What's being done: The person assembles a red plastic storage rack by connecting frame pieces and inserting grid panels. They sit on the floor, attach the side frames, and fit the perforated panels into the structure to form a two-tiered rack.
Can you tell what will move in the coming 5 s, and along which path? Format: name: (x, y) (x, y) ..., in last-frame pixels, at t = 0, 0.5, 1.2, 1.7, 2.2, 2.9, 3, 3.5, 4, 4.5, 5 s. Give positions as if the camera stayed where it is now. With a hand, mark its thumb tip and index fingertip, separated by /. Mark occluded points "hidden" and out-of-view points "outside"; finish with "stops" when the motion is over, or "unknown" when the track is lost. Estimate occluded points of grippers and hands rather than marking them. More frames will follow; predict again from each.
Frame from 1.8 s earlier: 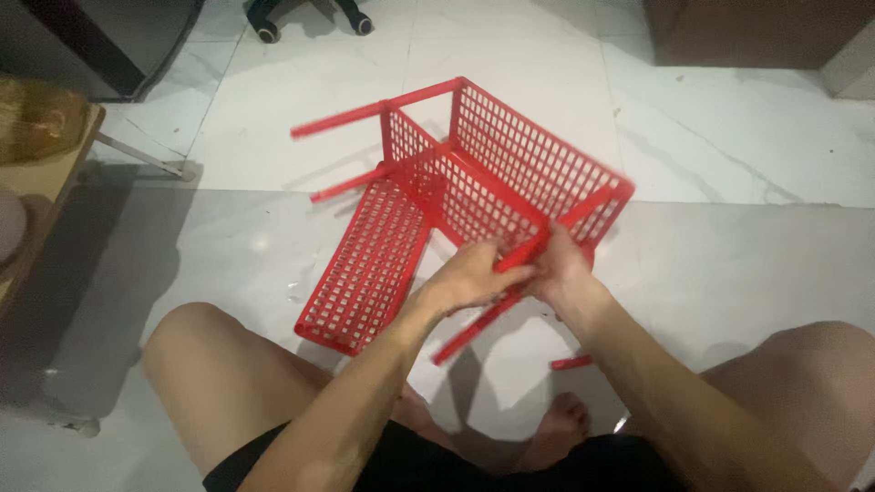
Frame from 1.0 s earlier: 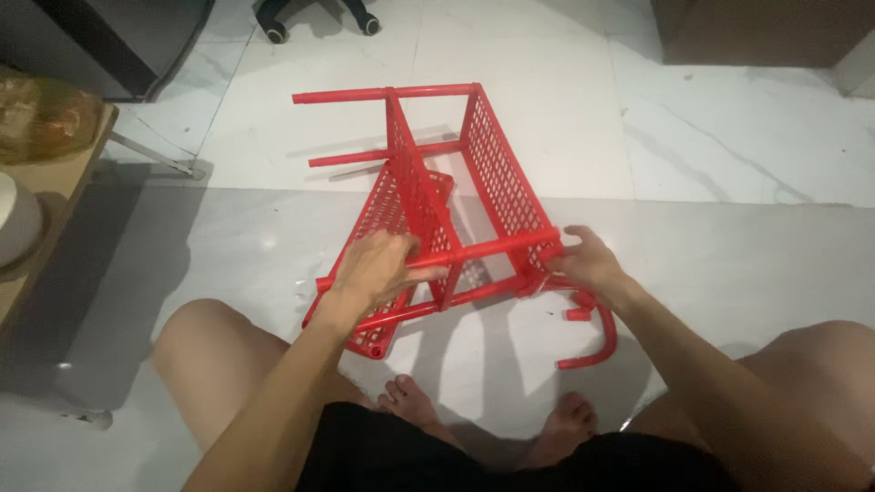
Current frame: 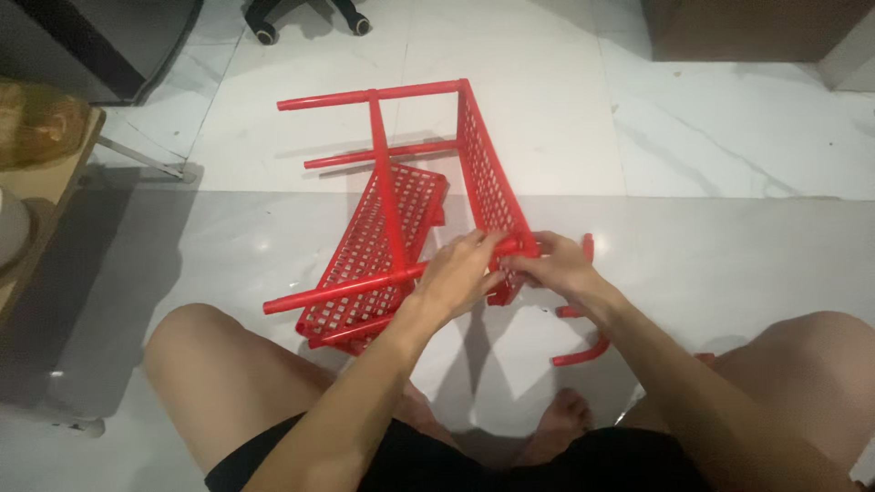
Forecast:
red plastic rack frame with two shelves: (427, 205) (422, 200) (418, 199) (421, 191) (433, 181) (431, 166) (430, 164) (430, 159) (429, 160) (432, 163) (451, 161)
left hand: (501, 275)/(498, 231) (506, 262)/(496, 242) (509, 261)/(502, 243) (510, 247)/(494, 216) (504, 268)/(501, 241) (498, 279)/(496, 248) (502, 275)/(495, 246) (503, 265)/(491, 244) (506, 266)/(493, 246) (508, 262)/(496, 252) (487, 258)/(473, 222)
right hand: (508, 261)/(519, 246) (517, 241)/(513, 236) (515, 235)/(502, 235) (502, 284)/(519, 254) (507, 266)/(503, 269) (514, 242)/(521, 237) (512, 237)/(521, 229) (516, 224)/(525, 218) (514, 224)/(525, 219) (515, 225)/(527, 224) (549, 211)/(559, 207)

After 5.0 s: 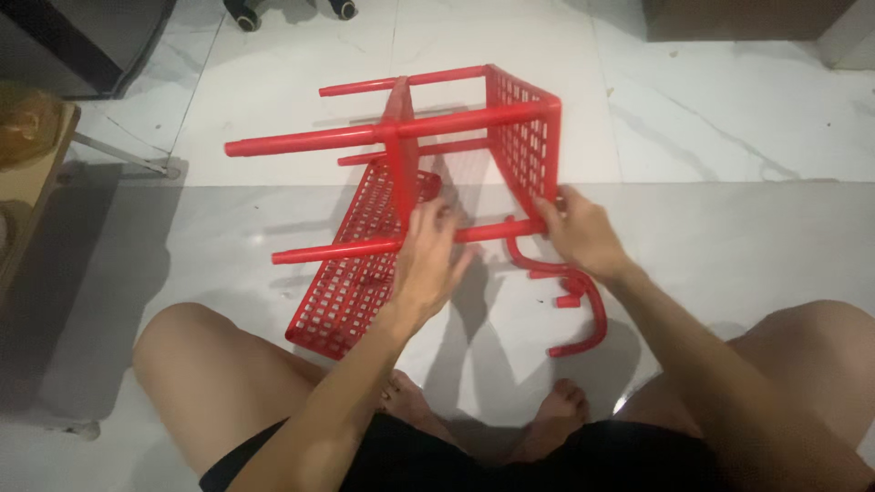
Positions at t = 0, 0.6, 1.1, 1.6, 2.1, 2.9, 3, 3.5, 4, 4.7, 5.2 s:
red plastic rack frame with two shelves: (437, 153) (460, 164) (494, 171) (506, 168) (527, 162) (520, 168) (518, 169) (527, 172) (539, 168) (530, 171) (527, 172)
red perforated shelf panel: (362, 257) (362, 257) (362, 257) (362, 257) (362, 257) (351, 226) (346, 210) (344, 232) (329, 219) (359, 206) (376, 214)
left hand: (476, 252)/(461, 216) (448, 231)/(414, 203) (487, 238)/(478, 233) (488, 263)/(490, 262) (435, 314)/(430, 300) (372, 307)/(377, 285) (366, 279)/(366, 259) (394, 293)/(371, 279) (368, 258)/(348, 250) (379, 238)/(373, 242) (421, 271)/(396, 256)
right hand: (539, 202)/(549, 197) (570, 223)/(576, 225) (546, 248)/(549, 244) (470, 251)/(466, 219) (500, 240)/(508, 215) (503, 243)/(511, 222) (506, 238)/(508, 216) (526, 238)/(518, 208) (539, 215)/(539, 184) (507, 228)/(487, 201) (484, 238)/(459, 183)

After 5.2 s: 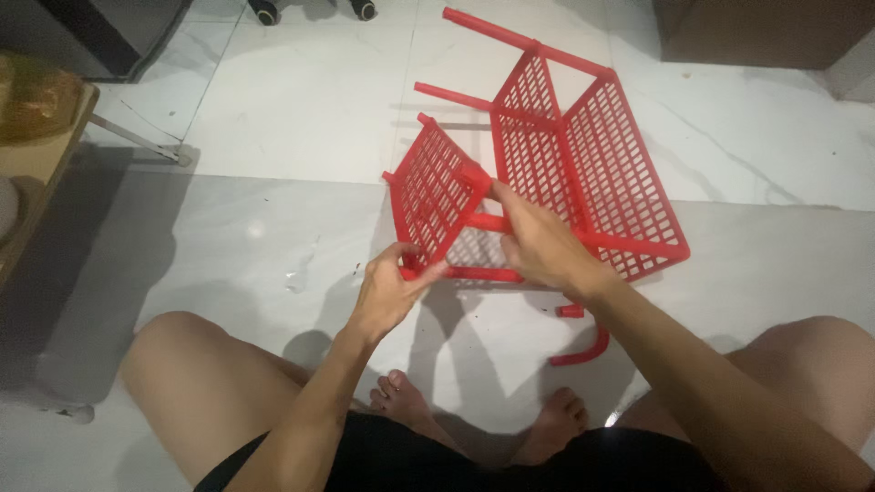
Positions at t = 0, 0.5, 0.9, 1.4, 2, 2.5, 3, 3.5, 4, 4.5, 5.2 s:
red plastic rack frame with two shelves: (558, 171) (559, 174) (562, 177) (570, 182) (586, 195) (587, 194) (586, 204) (587, 206) (590, 209) (595, 202) (596, 201)
red perforated shelf panel: (433, 195) (423, 190) (412, 195) (425, 200) (425, 204) (422, 203) (427, 212) (425, 213) (428, 214) (432, 207) (435, 203)
left hand: (445, 264)/(418, 249) (451, 265)/(421, 235) (434, 270)/(407, 221) (439, 277)/(419, 217) (434, 293)/(424, 242) (434, 281)/(420, 238) (435, 275)/(434, 277) (443, 272)/(437, 284) (440, 271)/(435, 274) (446, 267)/(445, 284) (451, 262)/(448, 266)
right hand: (510, 234)/(490, 179) (469, 253)/(473, 211) (478, 257)/(473, 235) (475, 256)/(465, 230) (451, 246)/(447, 225) (446, 243)/(444, 229) (445, 268)/(444, 251) (445, 272)/(444, 255) (442, 274)/(446, 262) (448, 265)/(445, 253) (451, 264)/(457, 246)

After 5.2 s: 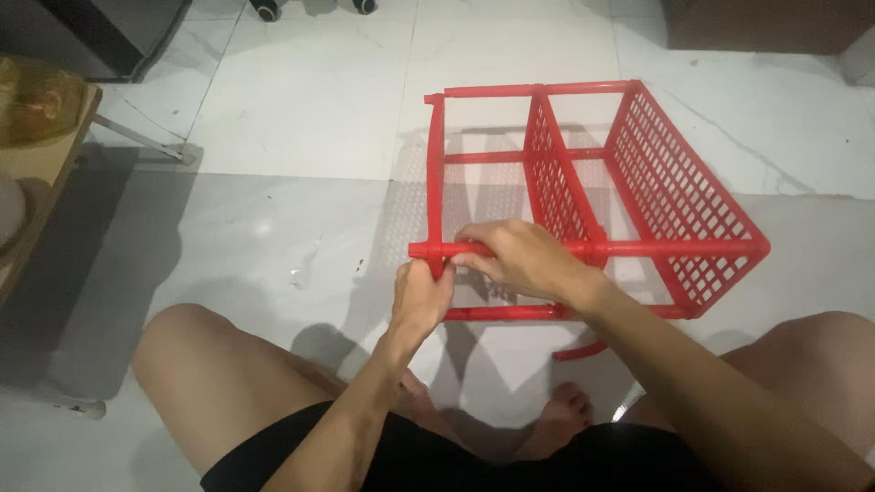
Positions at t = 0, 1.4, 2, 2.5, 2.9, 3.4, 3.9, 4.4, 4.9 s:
red plastic rack frame with two shelves: (599, 198) (598, 190) (601, 190) (603, 186) (608, 196) (618, 208) (619, 210) (623, 208) (631, 198)
red perforated shelf panel: (435, 202) (437, 190) (439, 187) (445, 181) (445, 182) (445, 177) (456, 180) (457, 177) (460, 166)
left hand: (452, 261)/(450, 265) (445, 236)/(435, 243) (447, 231)/(443, 239) (452, 228)/(447, 244) (448, 223)/(441, 232) (446, 222)/(441, 224) (455, 231)/(450, 236) (458, 253)/(443, 266) (469, 219)/(447, 241)
right hand: (452, 263)/(458, 244) (455, 236)/(454, 214) (453, 227)/(452, 209) (461, 228)/(465, 208) (457, 224)/(461, 202) (452, 220)/(458, 208) (462, 220)/(463, 223) (469, 213)/(473, 214) (485, 273)/(482, 251)

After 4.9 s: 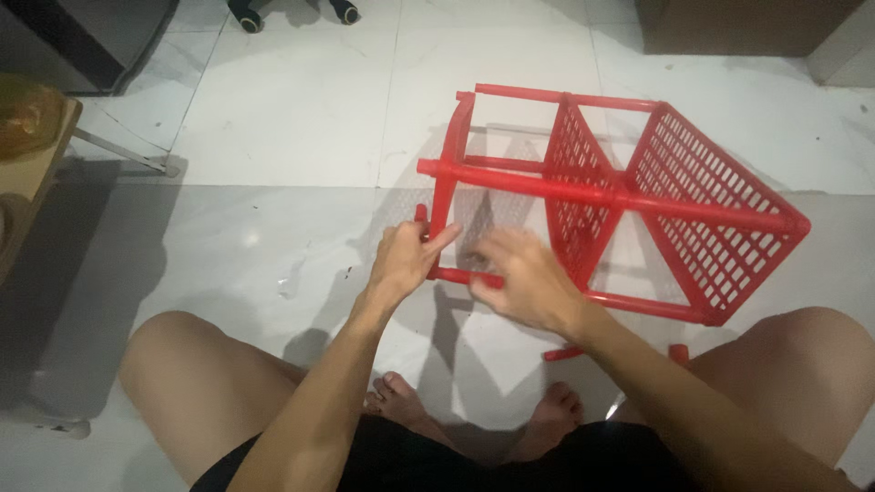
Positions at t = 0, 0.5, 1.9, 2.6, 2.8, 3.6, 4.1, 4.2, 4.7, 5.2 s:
red plastic rack frame with two shelves: (615, 202) (620, 192) (620, 173) (601, 200) (579, 188) (474, 147) (468, 157) (470, 156) (474, 153) (481, 161)
red perforated shelf panel: (446, 175) (436, 168) (434, 164) (431, 201) (415, 228) (443, 247) (461, 250) (466, 250) (474, 245) (489, 248)
left hand: (457, 227)/(436, 250) (438, 215)/(429, 232) (416, 189)/(423, 212) (371, 217)/(404, 237) (371, 197)/(386, 217) (455, 275)/(461, 296) (352, 154)/(322, 153) (349, 154)/(296, 145) (341, 148)/(284, 126) (321, 142)/(317, 138)
right hand: (474, 280)/(470, 259) (464, 278)/(474, 261) (485, 234)/(488, 227) (575, 236)/(583, 225) (576, 233)/(576, 218) (567, 224)/(551, 195) (572, 240)/(549, 197) (572, 235)/(548, 196) (589, 217)/(564, 186) (601, 214)/(593, 181)

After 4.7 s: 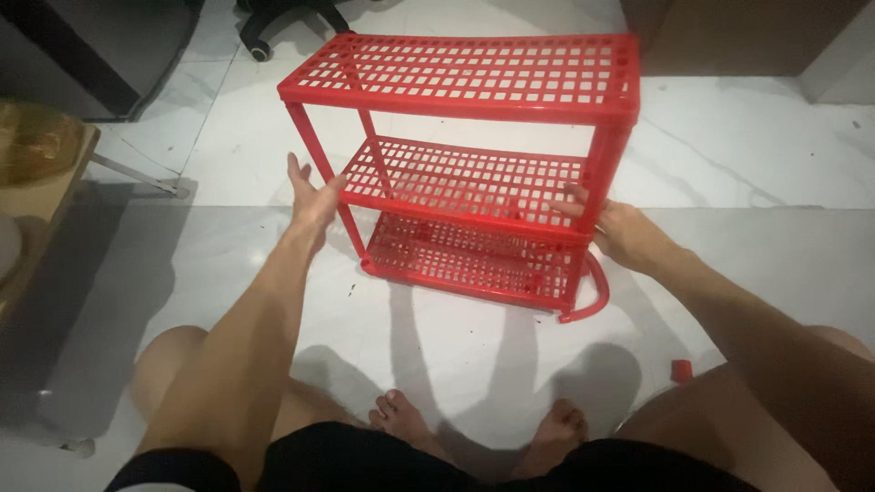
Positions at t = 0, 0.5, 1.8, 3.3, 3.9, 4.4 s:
red plastic rack frame with two shelves: (468, 175) (476, 182) (489, 180) (465, 192) (445, 202) (438, 217)
red perforated shelf panel: (472, 262) (486, 265) (508, 282) (532, 286) (546, 272) (544, 274)
left hand: (343, 175)/(292, 157) (325, 170)/(321, 167) (336, 175)/(333, 172) (358, 215)/(325, 200) (349, 214)/(327, 210) (343, 219)/(339, 217)
right hand: (582, 231)/(555, 202) (594, 228)/(584, 197) (609, 229)/(627, 207) (519, 299)/(511, 301) (483, 327)/(471, 336) (466, 342)/(477, 351)

